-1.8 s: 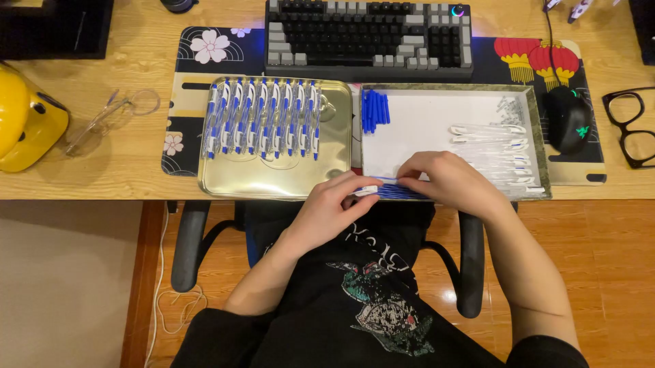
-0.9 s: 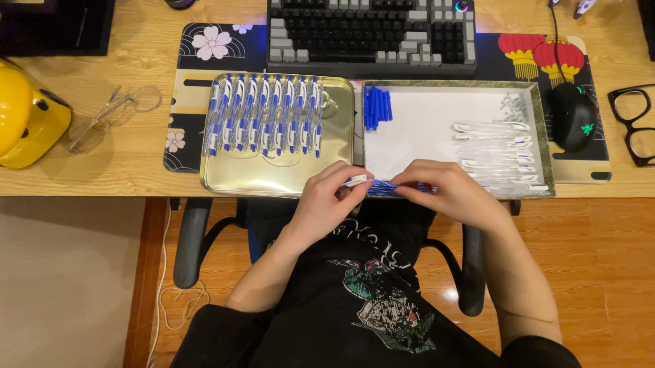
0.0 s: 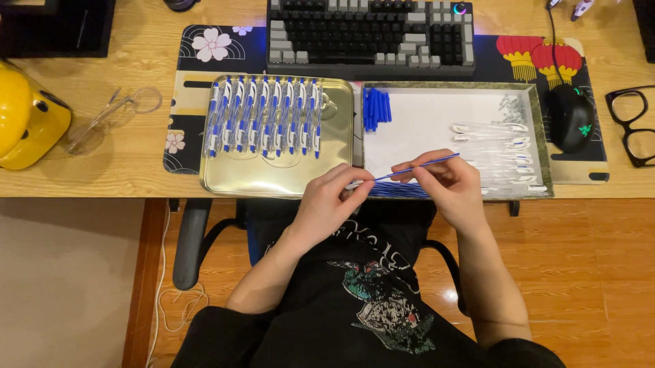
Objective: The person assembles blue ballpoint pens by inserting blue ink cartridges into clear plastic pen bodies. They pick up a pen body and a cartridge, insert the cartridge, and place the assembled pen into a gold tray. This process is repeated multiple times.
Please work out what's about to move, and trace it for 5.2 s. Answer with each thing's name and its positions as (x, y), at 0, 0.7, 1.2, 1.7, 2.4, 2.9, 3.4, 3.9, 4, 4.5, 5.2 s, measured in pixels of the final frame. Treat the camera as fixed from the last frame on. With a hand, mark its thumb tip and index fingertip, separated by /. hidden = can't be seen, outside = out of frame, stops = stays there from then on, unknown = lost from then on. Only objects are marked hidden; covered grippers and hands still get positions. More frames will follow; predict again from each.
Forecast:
clear pen body with white clip: (348, 187) (350, 184) (349, 184) (345, 172) (340, 163) (349, 161) (366, 171) (364, 169) (366, 171) stops
thin blue ink cartridge: (416, 168) (389, 175) hidden hidden hidden hidden hidden hidden hidden hidden hidden
short blue pen plunger: hidden hidden hidden (401, 118) (405, 144) (404, 157) (409, 161) (407, 162) (411, 162) (407, 166) hidden
left hand: (371, 185)/(374, 182) (370, 184)/(373, 175) (371, 186)/(371, 178) (367, 172)/(366, 164) (371, 161)/(370, 154) (382, 160)/(383, 150) (392, 173)/(396, 165) (394, 167)/(397, 160) (394, 169)/(396, 162) (394, 171)/(395, 163) (391, 171)/(393, 153)
right hand: (412, 172)/(411, 167) (380, 183)/(374, 169) (391, 135)/(384, 114) (403, 137)/(404, 134) (409, 147)/(411, 143) (404, 156)/(405, 138) (420, 159)/(429, 152) (413, 164)/(420, 159) (409, 165)/(416, 155) (413, 167)/(420, 163) (400, 189)/(390, 153)

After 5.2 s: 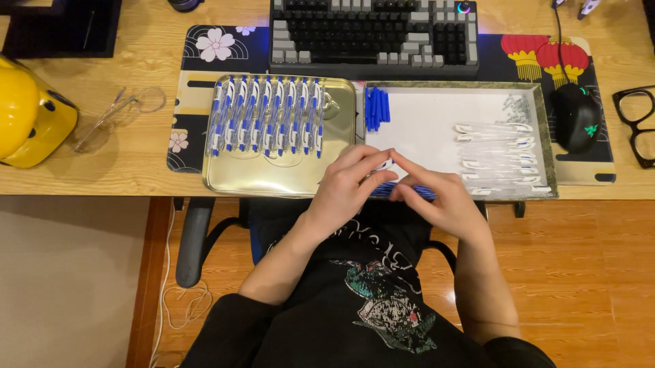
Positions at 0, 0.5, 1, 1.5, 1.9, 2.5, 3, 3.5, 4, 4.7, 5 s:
clear pen body with white clip: (370, 172) (297, 126) (335, 135) (326, 129) (326, 123) stops
clear pen body with white clip: hidden hidden hidden hidden hidden (491, 141) (427, 151) (343, 171) (348, 173) stops
left hand: (392, 172)/(394, 154) (307, 122)/(311, 113) (342, 135)/(347, 132) (337, 129)/(333, 111) (336, 125)/(329, 113) (337, 121)/(329, 100) (394, 168)/(404, 154) (338, 163)/(344, 156) (345, 165)/(351, 160) stops
right hand: (402, 189)/(391, 154) (438, 170)/(432, 141) (442, 170)/(430, 154) (444, 161)/(437, 149) (474, 155)/(477, 138) (480, 145)/(478, 137) (452, 152)/(444, 128) (506, 103)/(508, 110) (510, 104)/(514, 109) (509, 104)/(517, 108) (520, 100)/(523, 99)

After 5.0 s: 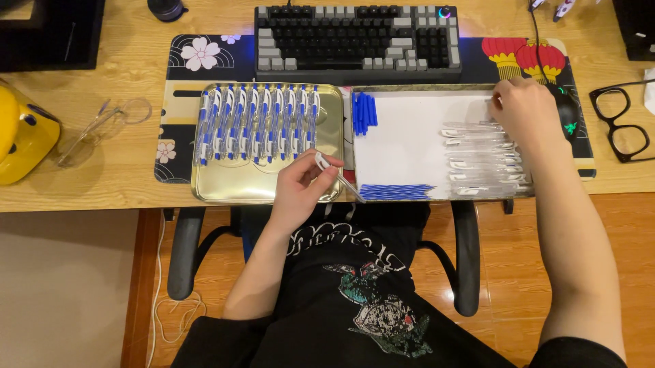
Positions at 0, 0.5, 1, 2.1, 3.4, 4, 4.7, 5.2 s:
clear pen body with white clip: (339, 177) (343, 178) (350, 185) (345, 180) (336, 175) (340, 183) (328, 178) (329, 180)
thin blue ink cartridge: hidden hidden hidden (390, 185) (384, 173) (399, 159) hidden hidden
left hand: (333, 169)/(341, 164) (352, 183)/(364, 167) (364, 191)/(366, 179) (359, 184)/(360, 173) (351, 177)/(350, 170) (360, 185)/(365, 174) (348, 174)/(349, 165) (351, 180)/(352, 172)
right hand: (501, 99)/(504, 98) (498, 95)/(490, 90) (380, 177)/(376, 173) (390, 188)/(393, 183) (387, 176)/(380, 174) (396, 160)/(393, 157) (372, 139)/(365, 123) (378, 131)/(375, 107)

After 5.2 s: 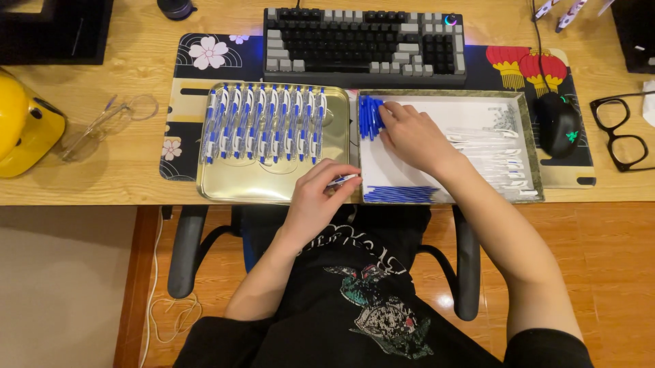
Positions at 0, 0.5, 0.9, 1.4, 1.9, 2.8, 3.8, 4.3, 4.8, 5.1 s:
clear pen body with white clip: (337, 181) (337, 182) (338, 183) (341, 184) (344, 185) (347, 188) (347, 191) (349, 190) (283, 133) (307, 135)
short blue pen plunger: hidden (391, 116) (402, 116) (408, 128) (388, 173) (386, 177) (378, 183) hidden hidden hidden
left hand: (359, 181)/(360, 173) (360, 182)/(361, 174) (362, 184)/(363, 176) (365, 182)/(367, 171) (364, 184)/(369, 173) (367, 186)/(369, 179) (367, 189)/(368, 181) (364, 187)/(363, 179) (290, 129)/(293, 121) (330, 137)/(324, 125)
right hand: (384, 134)/(381, 110) (395, 132)/(390, 113) (409, 134)/(403, 125) (414, 138)/(402, 118) (380, 177)/(377, 167) (373, 182)/(370, 176) (377, 184)/(372, 175) (375, 197)/(361, 171) (446, 166)/(439, 142) (444, 169)/(436, 149)

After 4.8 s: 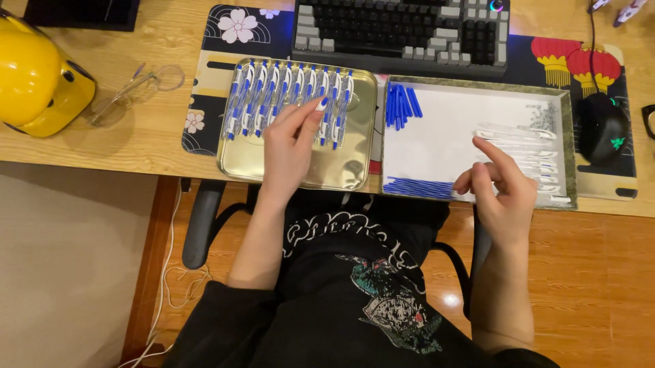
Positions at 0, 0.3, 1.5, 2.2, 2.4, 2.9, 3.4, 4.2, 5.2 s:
clear pen body with white clip: (310, 116) (335, 120) (355, 112) (353, 112) (359, 110) (352, 112) stops
clear pen body with white clip: hidden hidden hidden hidden (521, 135) (517, 122) (525, 119) (389, 158) (381, 169)
left hand: (318, 112)/(321, 104) (359, 123)/(354, 111) (369, 152)/(365, 136) (367, 137)/(359, 114) (371, 154)/(370, 134) (374, 157)/(381, 142) (379, 159)/(387, 142) (388, 173)/(396, 154) (389, 175)/(396, 161)
right hand: (478, 165)/(474, 139) (476, 168)/(470, 146) (488, 162)/(475, 151) (515, 149)/(517, 135) (510, 150)/(511, 136) (506, 137)/(505, 134) (522, 115)/(518, 125) (532, 106)/(528, 109) (421, 166)/(413, 163)

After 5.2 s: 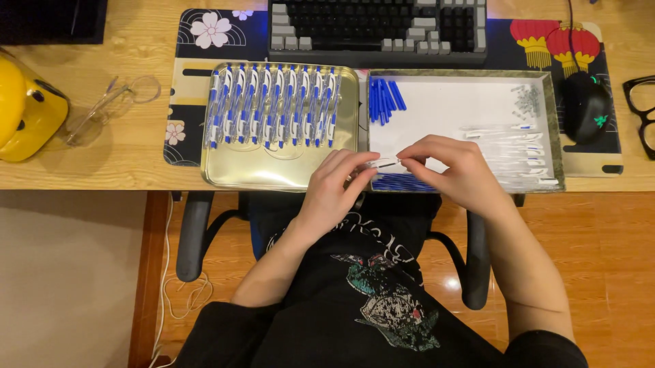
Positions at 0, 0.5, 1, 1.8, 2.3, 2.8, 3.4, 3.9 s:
clear pen body with white clip: (366, 167) (366, 167) (360, 163) (355, 160) (356, 172) (356, 169) (356, 180) (353, 173)
thin blue ink cartridge: hidden hidden hidden (403, 173) (405, 167) (400, 161) (418, 151) (383, 162)
left hand: (375, 171)/(380, 157) (375, 172)/(378, 159) (372, 167)/(373, 152) (368, 165)/(370, 148) (370, 174)/(372, 164) (372, 173)/(373, 161) (380, 178)/(389, 163) (376, 173)/(382, 155)
right hand: (405, 160)/(398, 158) (401, 162)/(395, 160) (400, 155)/(390, 144) (405, 178)/(411, 174) (408, 174)/(405, 167) (397, 166)/(390, 162) (432, 144)/(454, 120) (397, 160)/(395, 132)

